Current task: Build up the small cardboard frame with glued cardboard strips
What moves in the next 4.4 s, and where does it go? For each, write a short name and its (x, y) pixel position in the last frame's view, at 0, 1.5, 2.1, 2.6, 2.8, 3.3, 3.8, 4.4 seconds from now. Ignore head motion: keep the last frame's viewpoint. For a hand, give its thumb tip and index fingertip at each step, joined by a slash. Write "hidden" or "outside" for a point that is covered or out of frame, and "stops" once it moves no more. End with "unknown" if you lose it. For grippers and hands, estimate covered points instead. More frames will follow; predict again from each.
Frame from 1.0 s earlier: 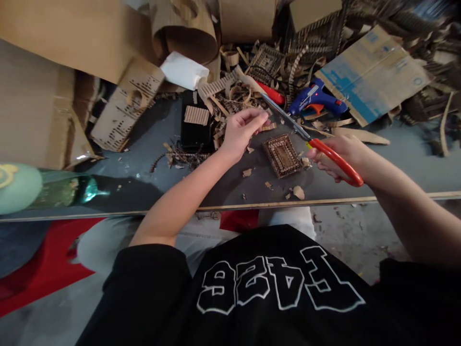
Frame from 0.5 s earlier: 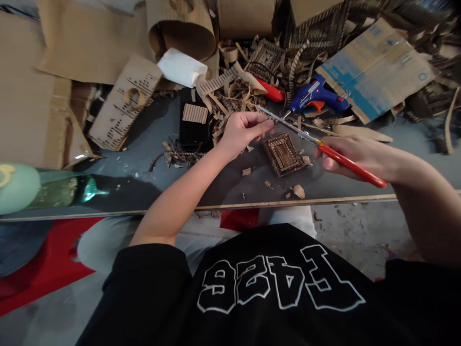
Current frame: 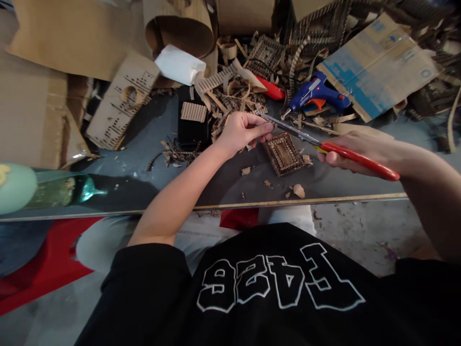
scissors with red and yellow handles: (323, 147) (349, 135) (360, 148) (336, 162) (332, 164) (324, 167) (327, 167) (329, 169)
tiny cardboard strip: (272, 124) (187, 172) (200, 143) (272, 122) (267, 124) (266, 127) (266, 125) (271, 131)
left hand: (279, 126)/(270, 134) (191, 174)/(182, 165) (203, 139)/(202, 136) (279, 125)/(269, 124) (270, 128)/(258, 130) (272, 134)/(256, 138) (269, 132)/(272, 122) (270, 139)/(274, 129)
right hand: (321, 158)/(335, 163) (347, 140)/(334, 153) (360, 159)/(345, 169) (343, 183)/(330, 179) (338, 181)/(329, 183) (317, 180)/(328, 188) (327, 181)/(332, 187) (346, 187)/(329, 190)

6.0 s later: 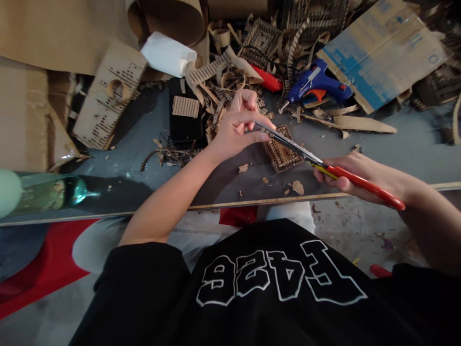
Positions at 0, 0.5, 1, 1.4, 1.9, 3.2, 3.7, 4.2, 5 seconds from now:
scissors with red and yellow handles: (326, 166) (323, 164) (321, 165) (321, 166) (319, 166) (394, 80) (379, 85) stops
blue hot glue gun: (317, 82) (317, 82) (317, 82) (317, 82) (317, 82) (317, 82) (317, 82) (330, 52) (318, 75)
tiny cardboard strip: (270, 134) (270, 132) (271, 134) (271, 135) (271, 134) (255, 108) (253, 114) hidden hidden
left hand: (270, 141)/(270, 130) (268, 142)/(269, 129) (271, 140)/(266, 131) (271, 141)/(267, 132) (272, 140)/(271, 133) (257, 110)/(261, 105) (251, 111)/(260, 108) (268, 136)/(252, 144) (260, 111)/(258, 114)

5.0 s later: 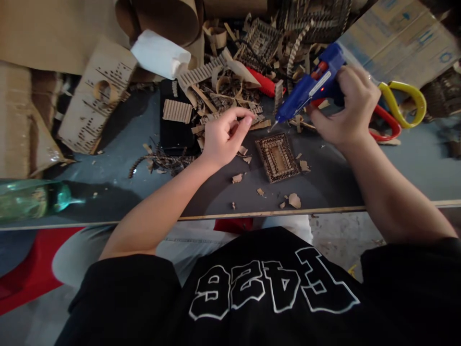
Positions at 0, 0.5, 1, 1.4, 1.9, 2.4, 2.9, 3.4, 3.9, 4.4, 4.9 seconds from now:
blue hot glue gun: (318, 84) (317, 97) (333, 73) (332, 70) (332, 77) (309, 99) (305, 102) (308, 103) (312, 105) (326, 78) (320, 86)
short corrugated cardboard scrap: (279, 94) (276, 110) (271, 117) (268, 120) (248, 96) hidden hidden hidden hidden hidden hidden
left hand: (255, 121)/(254, 122) (276, 105)/(267, 108) (265, 107)/(260, 112) (262, 106)/(263, 113) (250, 104)/(241, 99) (263, 182)/(257, 157) (266, 183)/(259, 160) (266, 182)/(258, 160) (265, 181)/(258, 159) (259, 157)/(268, 144) (268, 144)/(273, 106)
right hand: (306, 108)/(321, 97) (304, 115)/(312, 89) (307, 102)/(330, 93) (311, 97)/(341, 94) (320, 103)/(339, 94) (306, 120)/(314, 105) (307, 119)/(308, 105) (315, 114)/(309, 103) (308, 117)/(307, 100) (317, 107)/(366, 52) (279, 137)/(275, 125)

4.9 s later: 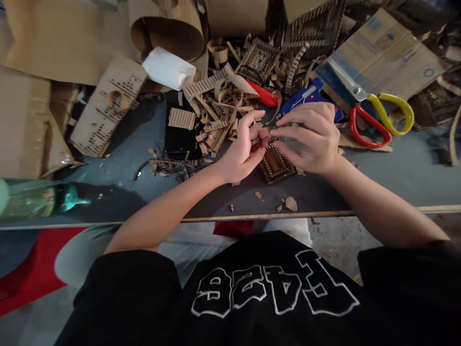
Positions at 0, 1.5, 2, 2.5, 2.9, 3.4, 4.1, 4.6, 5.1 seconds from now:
tiny cardboard strip: (268, 140) (244, 166) (267, 138) (268, 138) (270, 143) (268, 147) stops
left hand: (265, 149)/(269, 115) (250, 170)/(243, 166) (268, 139)/(266, 138) (268, 139)/(262, 142) (264, 145)/(264, 146) (263, 152)/(266, 147) (264, 154)/(267, 151) (265, 153)/(267, 148) (265, 153)/(265, 147)
right hand: (275, 143)/(271, 132) (276, 133)/(276, 131) (268, 150)/(265, 141) (273, 140)/(267, 138) (276, 138)/(272, 141) (275, 141)/(274, 147) (273, 143)/(273, 148) (272, 143)/(272, 149) (272, 143)/(268, 149)

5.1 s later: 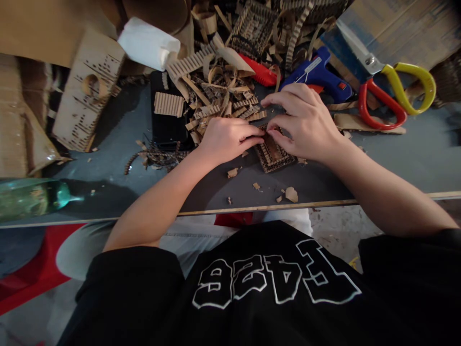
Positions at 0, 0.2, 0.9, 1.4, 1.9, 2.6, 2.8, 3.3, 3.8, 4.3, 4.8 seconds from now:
small rectangular cardboard frame: (274, 151) (274, 151) (274, 151) (274, 151) (274, 151) (274, 151) (274, 151) (269, 145) (270, 144) (267, 146) (254, 149)
left hand: (263, 140)/(263, 133) (262, 140)/(264, 136) (263, 141)/(265, 134) (264, 141)/(266, 135) (263, 142)/(265, 135) (263, 142)/(265, 134) (264, 143)/(264, 134) (264, 144)/(262, 136) (265, 142)/(257, 132) (265, 141)/(256, 133) (258, 129)/(253, 125)
right hand: (270, 128)/(267, 136) (270, 130)/(268, 138) (278, 132)/(272, 136) (276, 138)/(270, 135) (274, 139)/(272, 133) (275, 139)/(274, 139) (277, 138)/(275, 141) (277, 141)/(270, 143) (277, 137)/(273, 140) (277, 135)/(269, 135) (274, 141)/(268, 139)

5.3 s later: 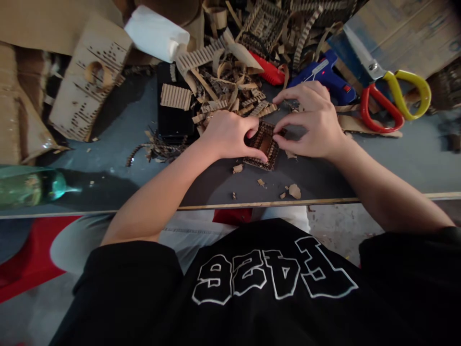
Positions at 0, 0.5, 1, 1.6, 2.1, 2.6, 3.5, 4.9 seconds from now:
blue hot glue gun: (323, 74) (323, 74) (323, 74) (323, 74) (323, 74) (323, 74) (326, 71) (307, 95)
small rectangular cardboard frame: (262, 146) (266, 144) (268, 145) (268, 144) (266, 144) (266, 146) (269, 134) (269, 126)
left hand: (271, 164)/(249, 138) (271, 158)/(249, 140) (271, 157)/(251, 139) (272, 159)/(266, 128) (273, 162)/(265, 132) (257, 143)/(265, 117) (260, 160)/(262, 110) (262, 155)/(255, 106)
right hand: (277, 131)/(275, 136) (270, 133)/(278, 135) (270, 130)/(277, 130) (282, 133)/(278, 134) (284, 139)/(273, 136) (267, 168)/(274, 106) (309, 90)/(335, 71) (306, 112)/(328, 105)

